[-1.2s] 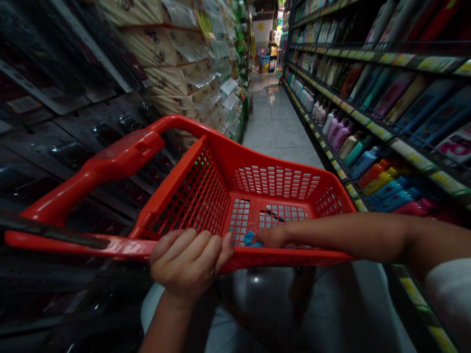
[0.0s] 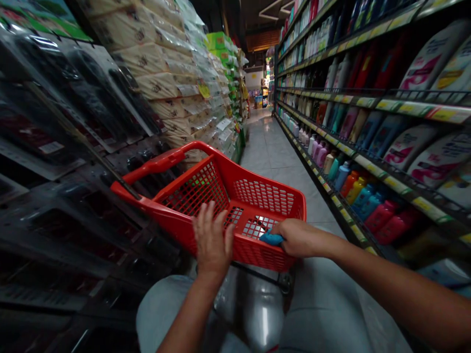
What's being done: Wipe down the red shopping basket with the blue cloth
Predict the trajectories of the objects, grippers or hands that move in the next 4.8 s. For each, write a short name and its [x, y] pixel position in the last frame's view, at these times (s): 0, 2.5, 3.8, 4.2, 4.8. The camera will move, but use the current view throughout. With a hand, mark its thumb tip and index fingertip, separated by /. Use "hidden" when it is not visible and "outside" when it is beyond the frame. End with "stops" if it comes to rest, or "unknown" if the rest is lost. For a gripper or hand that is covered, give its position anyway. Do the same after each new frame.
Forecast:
red wheeled shopping basket: [235, 211] hidden hidden [227, 220] [219, 222]
blue cloth: [271, 238] [266, 235] [220, 242] [237, 280] [266, 259]
right hand: [283, 245]/[278, 251] [275, 232]/[276, 236] [230, 248]/[224, 244] [259, 302]/[251, 303] [265, 254]/[263, 267]

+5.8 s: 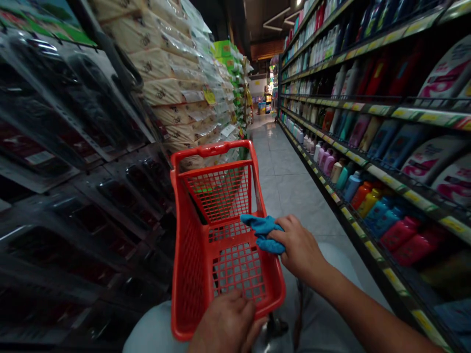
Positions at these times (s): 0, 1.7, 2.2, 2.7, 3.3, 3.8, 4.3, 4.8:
red wheeled shopping basket: [224, 233] hidden hidden [238, 204] [232, 206] [237, 198] stops
blue cloth: [264, 232] [266, 204] [263, 228] [257, 250] [271, 229] [280, 204] [279, 215] [278, 210]
right hand: [274, 243]/[267, 246] [263, 213]/[261, 197] [259, 242]/[260, 217] [256, 281]/[256, 255] [273, 223]/[274, 216] [274, 208]/[272, 199] [279, 216]/[284, 205] [272, 221]/[270, 208]

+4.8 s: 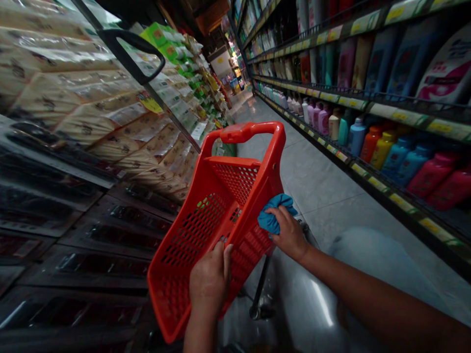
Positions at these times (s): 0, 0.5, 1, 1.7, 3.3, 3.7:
red wheeled shopping basket: [221, 221] [220, 220] [222, 223] [214, 245] [200, 285] [193, 290]
blue cloth: [275, 212] [283, 215] [290, 235] [316, 148] [253, 216] [238, 222]
left hand: [228, 248]/[225, 254] [225, 248]/[222, 253] [221, 258]/[218, 259] [213, 283]/[215, 290] outside outside
right hand: [272, 226]/[265, 213] [283, 214]/[287, 202] [290, 226]/[296, 219] [298, 143]/[296, 135] [271, 219]/[258, 227] [255, 236]/[245, 244]

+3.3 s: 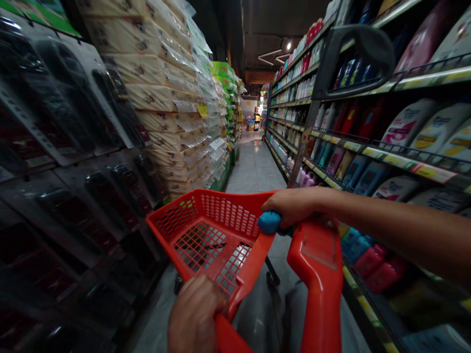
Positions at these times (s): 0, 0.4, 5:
red wheeled shopping basket: [228, 250] [221, 252] [206, 223]
blue cloth: [270, 222] [257, 221] hidden
left hand: [203, 317]/[220, 327] [190, 301]/[211, 319] [233, 229]/[220, 237]
right hand: [281, 229]/[273, 230] [266, 236]/[257, 239] unknown

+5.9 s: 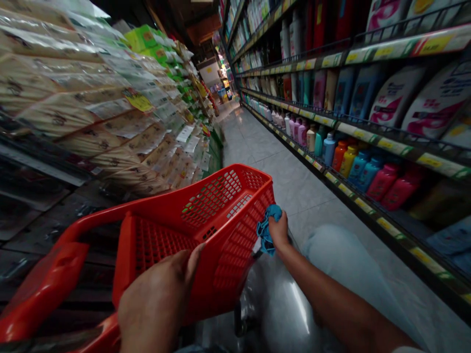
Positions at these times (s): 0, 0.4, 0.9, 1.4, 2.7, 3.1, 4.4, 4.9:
red wheeled shopping basket: [184, 240] [183, 236] [189, 235] [192, 246] [210, 235] [212, 237] [208, 255] [206, 256]
blue cloth: [268, 226] [268, 207] [268, 224] [293, 218] [300, 226] [306, 264] [270, 238] [264, 213]
left hand: [200, 247]/[191, 262] [220, 233]/[212, 248] [222, 235]/[210, 248] [219, 261]/[208, 278] [289, 286]/[284, 309] [288, 299]/[283, 324] [279, 335]/[266, 299] unknown
right hand: [271, 214]/[272, 208] [265, 216]/[264, 206] [271, 221]/[273, 213] [285, 201]/[284, 199] [295, 218]/[292, 212] [301, 251]/[299, 244] [270, 241]/[266, 230] [261, 204]/[259, 201]

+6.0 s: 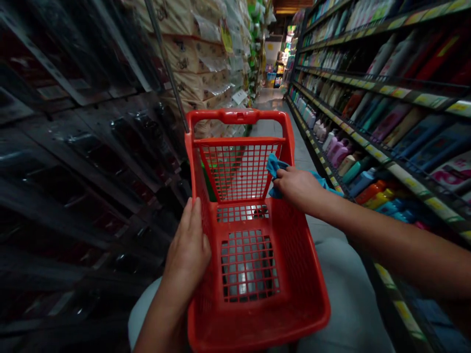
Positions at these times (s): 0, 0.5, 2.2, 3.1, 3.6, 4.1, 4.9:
red wheeled shopping basket: [247, 226] [240, 219] [262, 236] [255, 204] [271, 205] [265, 194] hidden
blue cloth: [277, 173] [259, 223] [299, 245] [338, 149] [304, 192] [278, 224] [311, 211]
left hand: [198, 230]/[197, 199] [205, 247]/[206, 211] [210, 237]/[218, 202] [262, 267]/[277, 232] [277, 280]/[292, 247] [270, 252]/[279, 223] unknown
right hand: [275, 190]/[275, 193] [251, 196]/[256, 192] [286, 222]/[284, 220] [350, 150]/[346, 141] unknown

